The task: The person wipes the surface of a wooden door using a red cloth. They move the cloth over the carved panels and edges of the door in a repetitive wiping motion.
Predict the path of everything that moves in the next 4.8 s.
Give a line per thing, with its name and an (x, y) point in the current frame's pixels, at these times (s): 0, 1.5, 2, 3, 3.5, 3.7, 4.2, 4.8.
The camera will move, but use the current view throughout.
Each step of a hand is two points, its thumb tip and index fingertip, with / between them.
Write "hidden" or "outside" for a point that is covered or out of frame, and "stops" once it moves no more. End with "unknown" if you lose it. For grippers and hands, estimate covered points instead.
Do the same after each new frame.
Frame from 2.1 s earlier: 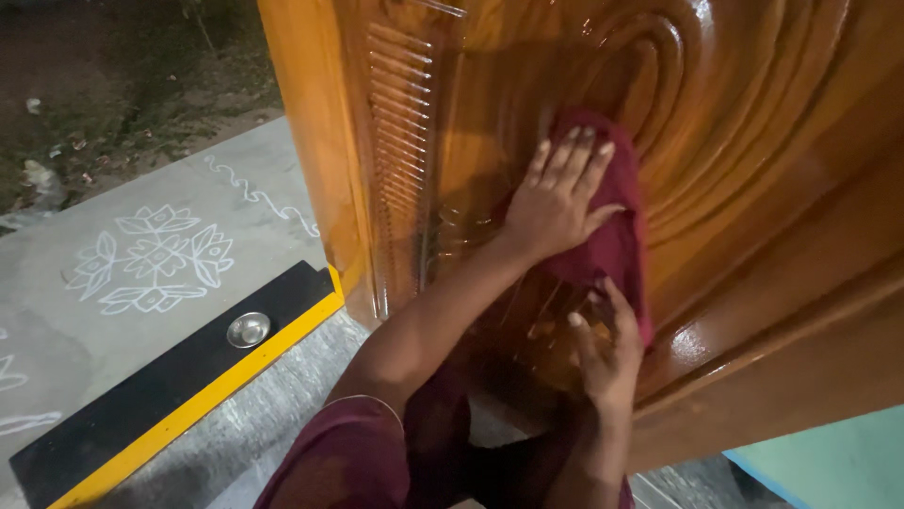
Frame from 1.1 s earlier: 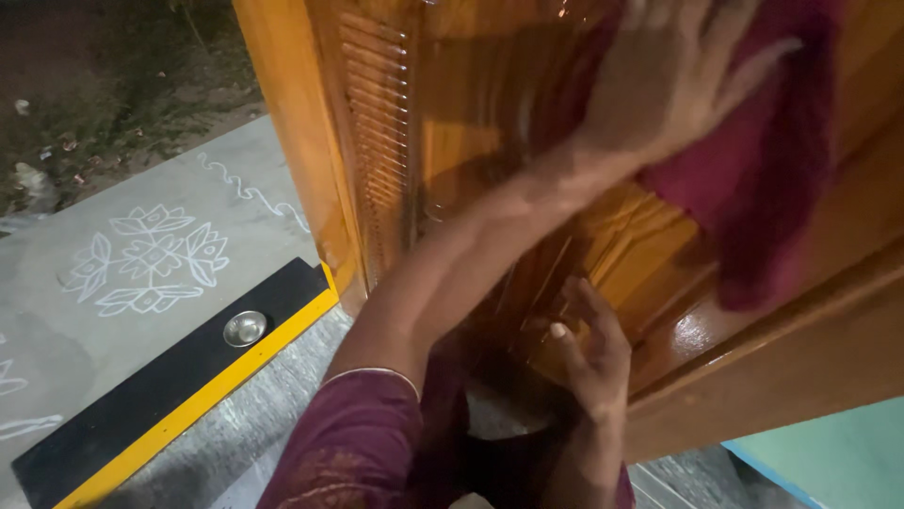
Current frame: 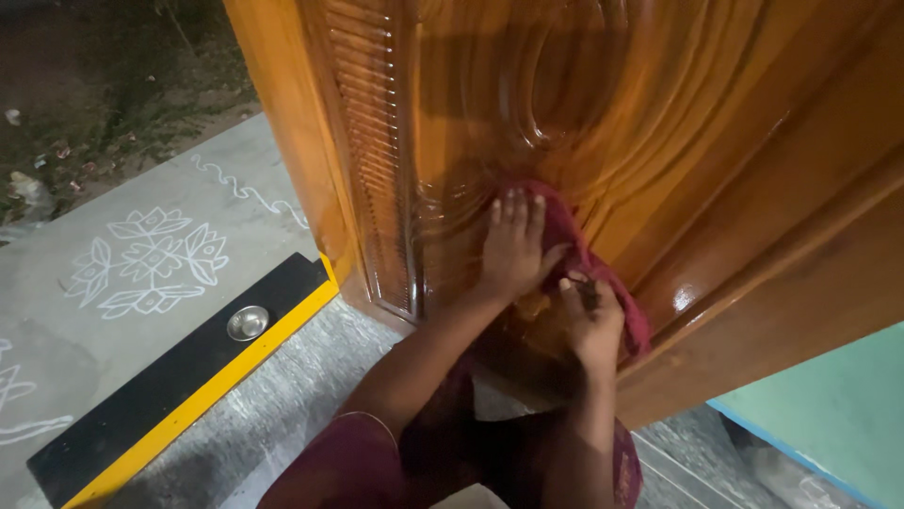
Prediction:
red cloth: (572, 254) (587, 203) (613, 199) (619, 261) (581, 307) (590, 311) (629, 335) (566, 307)
left hand: (564, 246)/(536, 193) (598, 186)/(583, 123) (636, 173)/(607, 92) (617, 270)/(614, 221) (558, 322)/(544, 287) (575, 342)/(555, 305) (595, 357)/(592, 327) (539, 323)/(530, 301)
right hand: (565, 283)/(574, 277) (581, 295)/(608, 265) (602, 293)/(645, 260) (611, 292)/(624, 288) (592, 295)/(597, 298) (607, 297)/(611, 300) (656, 319)/(655, 324) (545, 311)/(560, 284)

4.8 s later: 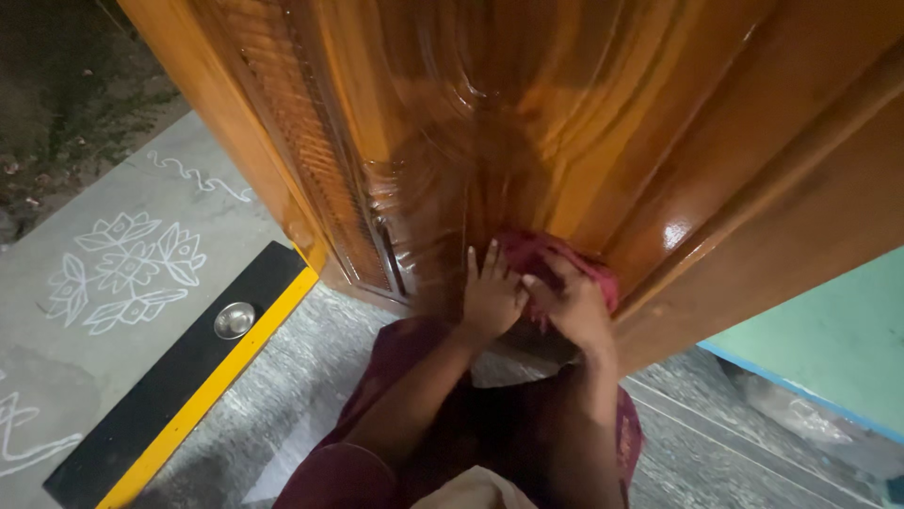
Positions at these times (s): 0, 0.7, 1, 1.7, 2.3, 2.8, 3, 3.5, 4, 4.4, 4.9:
red cloth: (551, 269) (590, 277) (567, 277) (515, 259) (524, 201) (531, 240) (534, 250) (518, 249) (519, 205) (489, 222) (522, 197)
left hand: (526, 287)/(515, 265) (568, 306)/(563, 278) (539, 299)/(536, 272) (490, 270)/(464, 231) (527, 208)/(484, 161) (520, 261)/(489, 229) (519, 277)/(492, 242) (486, 257)/(465, 233) (457, 235)/(433, 211) (437, 228)/(430, 213) (437, 229)/(431, 220)
right hand: (528, 278)/(541, 248) (579, 292)/(584, 273) (568, 287)/(576, 276) (527, 272)/(539, 254) (540, 265)/(563, 229) (554, 265)/(566, 255) (553, 261)/(560, 255) (543, 261)/(568, 248) (464, 198)/(510, 167) (458, 228)/(474, 202) (530, 195)/(543, 164)

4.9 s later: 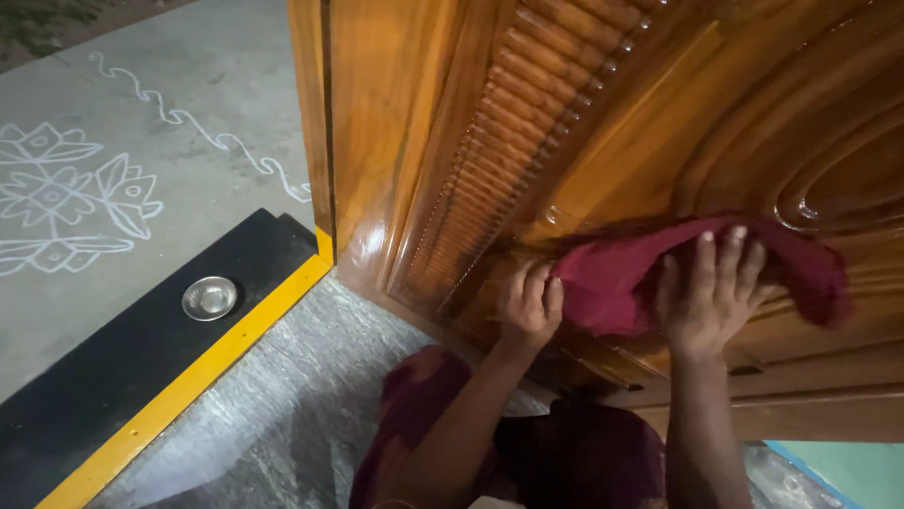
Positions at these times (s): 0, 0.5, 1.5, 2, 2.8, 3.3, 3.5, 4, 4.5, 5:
red cloth: (678, 269) (580, 250) (766, 187) (702, 187) (611, 186) (534, 99) (459, 178) (537, 236) (603, 222) (561, 276)
left hand: (553, 276)/(547, 263) (503, 256)/(489, 240) (585, 302)/(570, 262) (574, 292)/(541, 250) (525, 277)/(490, 245) (515, 282)/(462, 251) (470, 273)/(422, 252) (490, 266)/(476, 240) (530, 284)/(503, 253) (519, 264)/(494, 241)
right hand: (668, 260)/(709, 235) (560, 249)/(609, 221) (829, 194)/outside unknown

